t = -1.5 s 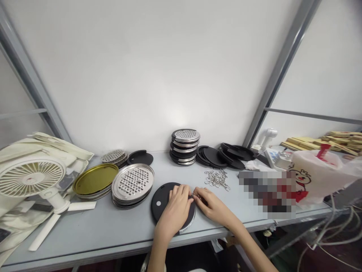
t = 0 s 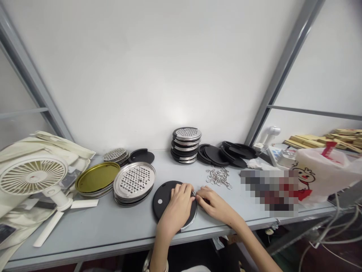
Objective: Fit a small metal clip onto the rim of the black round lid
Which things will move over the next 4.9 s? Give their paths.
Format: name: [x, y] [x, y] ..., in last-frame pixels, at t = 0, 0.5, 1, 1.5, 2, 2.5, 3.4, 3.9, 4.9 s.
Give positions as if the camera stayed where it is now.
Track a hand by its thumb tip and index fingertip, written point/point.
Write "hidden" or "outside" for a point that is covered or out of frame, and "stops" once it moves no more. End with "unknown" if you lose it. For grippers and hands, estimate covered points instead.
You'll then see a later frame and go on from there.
right hand: [196, 195]/[202, 207] [196, 195]/[197, 204] [198, 196]/[202, 206] [198, 197]/[204, 207] [198, 198]/[204, 206] [197, 197]/[203, 208] [197, 196]/[200, 207] [198, 198]/[205, 207] [197, 193]/[199, 200]

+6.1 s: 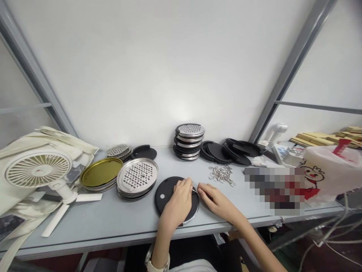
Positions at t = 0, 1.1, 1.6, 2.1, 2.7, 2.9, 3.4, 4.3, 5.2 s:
left hand: [191, 188]/[196, 192] [197, 195]/[200, 189] [197, 195]/[199, 190] [197, 195]/[200, 191] [197, 195]/[202, 189] [197, 195]/[202, 188] [195, 195]/[204, 194] [197, 196]/[203, 196] [196, 195]/[202, 197]
right hand: [199, 190]/[202, 200] [200, 188]/[201, 197] [199, 189]/[206, 200] [200, 189]/[208, 200] [201, 191]/[210, 200] [201, 191]/[209, 200] [201, 192]/[207, 202] [201, 190]/[205, 201] [200, 192]/[204, 202]

